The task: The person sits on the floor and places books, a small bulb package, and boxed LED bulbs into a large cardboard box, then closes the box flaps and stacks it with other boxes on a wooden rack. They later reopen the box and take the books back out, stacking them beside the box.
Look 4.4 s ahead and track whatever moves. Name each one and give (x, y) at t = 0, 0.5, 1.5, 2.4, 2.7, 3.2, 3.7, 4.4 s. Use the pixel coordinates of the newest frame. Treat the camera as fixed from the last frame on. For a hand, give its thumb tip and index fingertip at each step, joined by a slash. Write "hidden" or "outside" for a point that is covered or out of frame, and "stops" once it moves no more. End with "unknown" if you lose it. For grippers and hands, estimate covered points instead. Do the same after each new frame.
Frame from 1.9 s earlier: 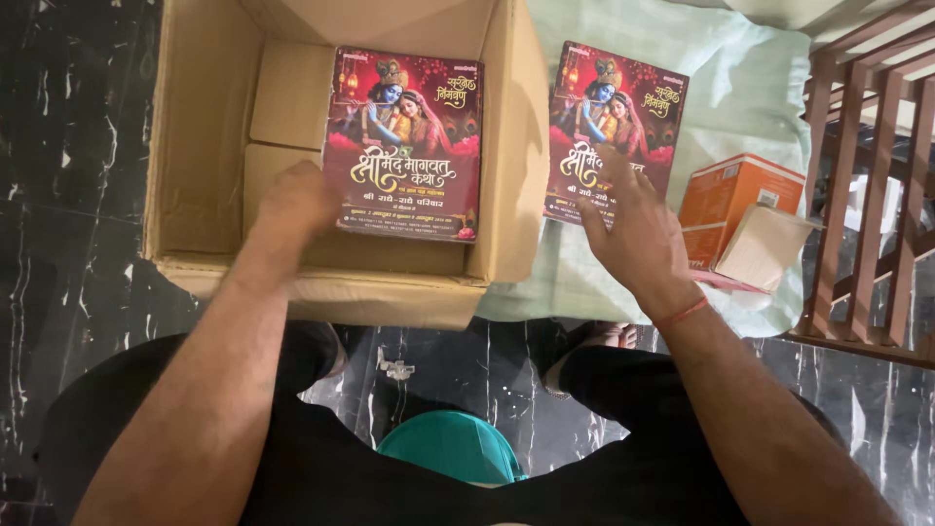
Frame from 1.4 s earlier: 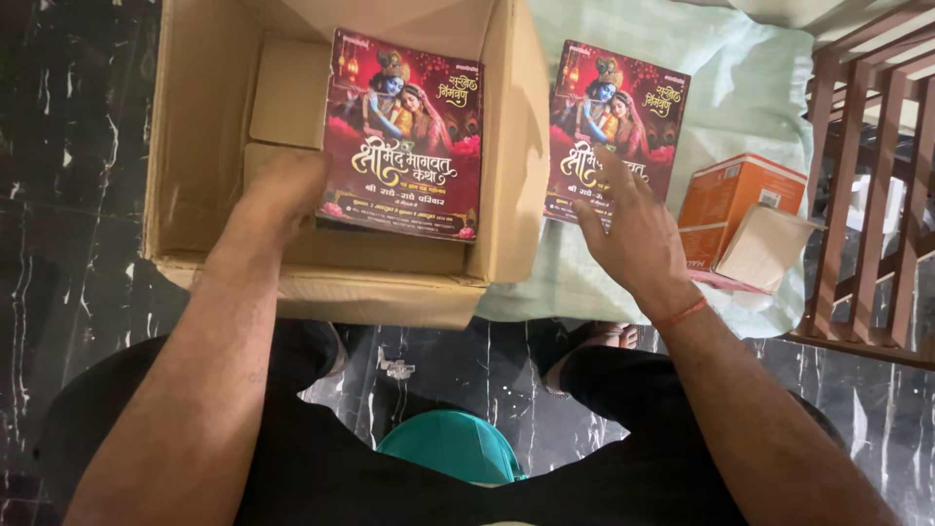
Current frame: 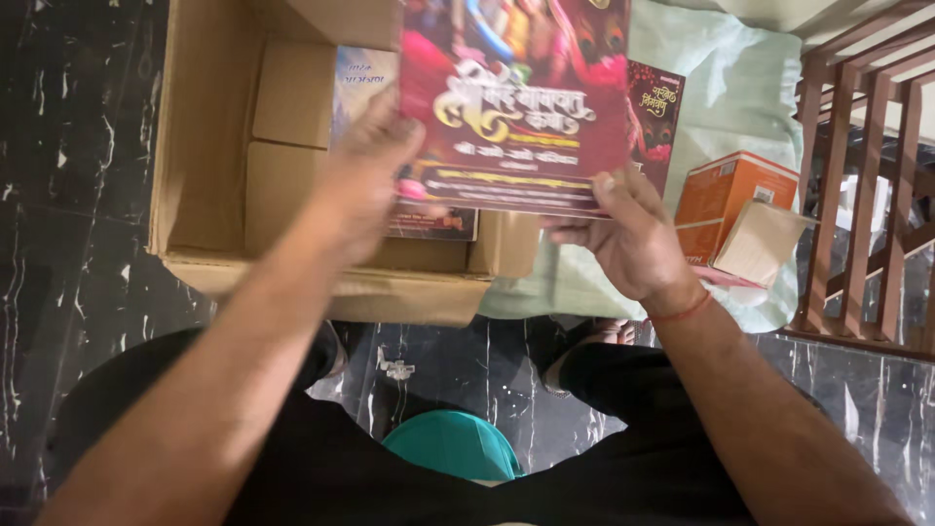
maroon Krishna booklet: (514, 73) (715, 52) (575, 110) stops
booklet with temple chariot cover: (373, 124) (373, 124) (410, 122) (539, 89) (707, 58) (639, 144) (683, 134) (683, 134)
blue mountain village notebook: hidden hidden hidden (407, 129) (407, 129) (413, 138) (413, 123) (433, 34)
left hand: (424, 120)/(439, 84) (374, 165)/(362, 140) (344, 143)/(344, 144) (447, 158)/(461, 146) (374, 148)/(369, 135) (382, 189)/(377, 185) (370, 167)/(348, 152) (337, 92)/(357, 85)
right hand: (607, 175)/(576, 147) (738, 155)/(766, 122) (592, 192)/(608, 144) (618, 167)/(607, 129) (735, 136)/(777, 89) (683, 198)/(698, 174) (635, 178)/(657, 144) (628, 186)/(599, 167)

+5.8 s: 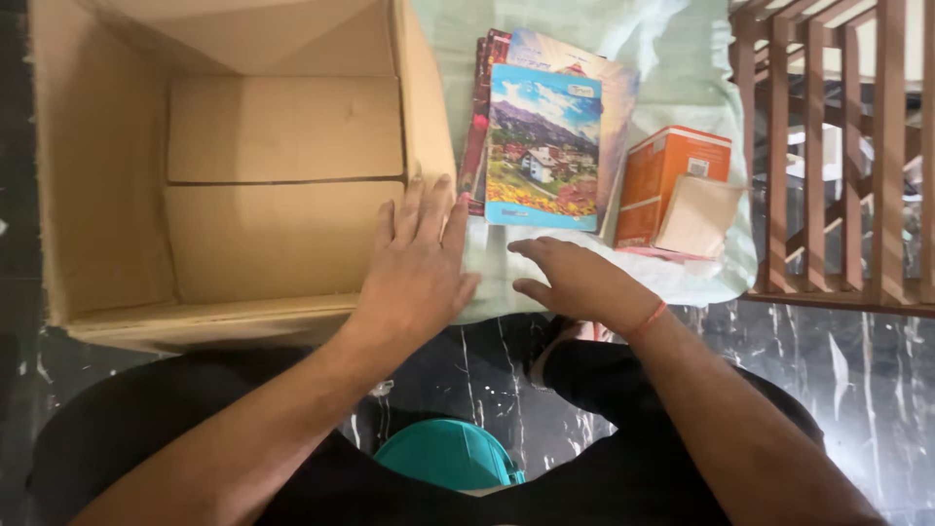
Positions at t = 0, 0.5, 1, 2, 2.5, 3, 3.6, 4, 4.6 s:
blue mountain village notebook: (544, 148) (544, 148) (544, 148) (544, 148) (544, 148) (544, 148) (548, 137) (582, 109) (524, 78)
large open cardboard box: (256, 172) (254, 173) (250, 160) (232, 140) stops
left hand: (473, 279)/(457, 198) (356, 302)/(366, 280) (358, 292)/(366, 294) (336, 260)/(347, 218) (437, 202)/(425, 181) (473, 238)/(482, 232) (499, 208)/(509, 215) (499, 196)/(512, 189) (448, 138)/(456, 93)
right hand: (521, 287)/(514, 247) (452, 262)/(464, 227) (420, 219)/(439, 220) (372, 203)/(426, 162) (498, 192)/(515, 168) (561, 223)/(578, 195) (555, 233)/(569, 204) (611, 164)/(630, 140) (610, 170)/(597, 131)

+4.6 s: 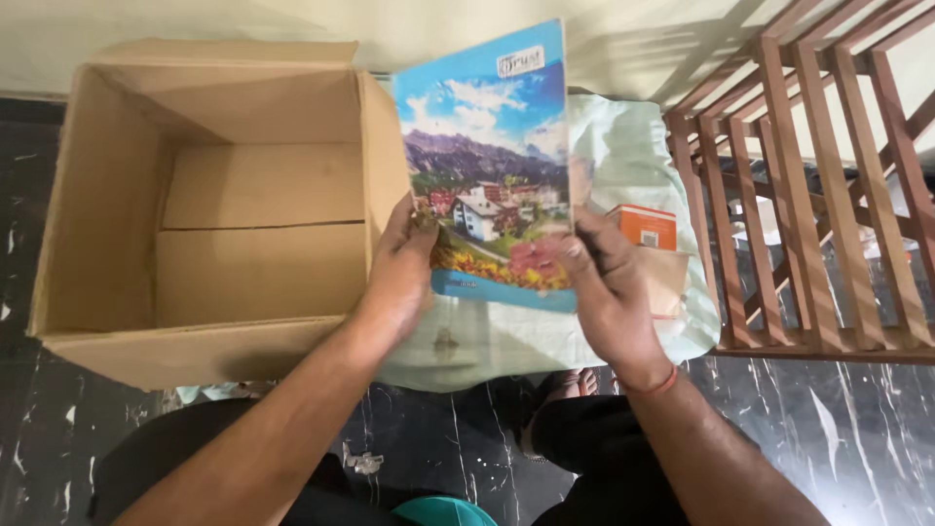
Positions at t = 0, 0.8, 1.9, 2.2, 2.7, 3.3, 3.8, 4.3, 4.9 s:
blue mountain village notebook: (489, 175) (449, 193) (382, 249) (397, 220) (461, 179) (443, 183) (445, 125) (248, 151) (311, 189)
left hand: (432, 220)/(438, 184) (406, 222)/(430, 201) (378, 218)/(440, 216) (410, 249)/(451, 240) (408, 210)/(435, 202) (385, 205)/(403, 193) (371, 210)/(387, 200) (178, 207)/(183, 182) (262, 224)/(275, 210)
right hand: (568, 243)/(555, 212) (524, 268)/(501, 234) (468, 352)/(463, 309) (551, 243)/(545, 216) (592, 206)/(565, 198) (527, 232)/(513, 223) (525, 217)/(517, 191) (521, 232)/(519, 198) (486, 360)/(471, 321)

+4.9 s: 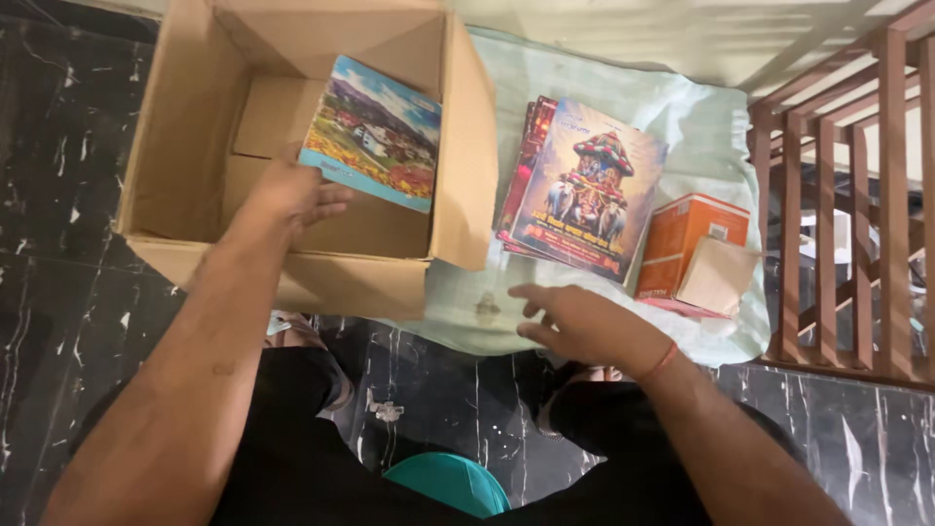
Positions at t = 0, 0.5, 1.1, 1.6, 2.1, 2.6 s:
left hand: (322, 162)/(335, 151) (328, 188)/(316, 184) (346, 206)/(343, 198) (520, 207)/(527, 185) (509, 246)/(502, 217) (505, 232)/(505, 234)
right hand: (527, 329)/(516, 290) (542, 328)/(535, 286) (555, 317)/(552, 279) (604, 264)/(615, 247) (600, 287)/(612, 260) (605, 280)/(626, 262)

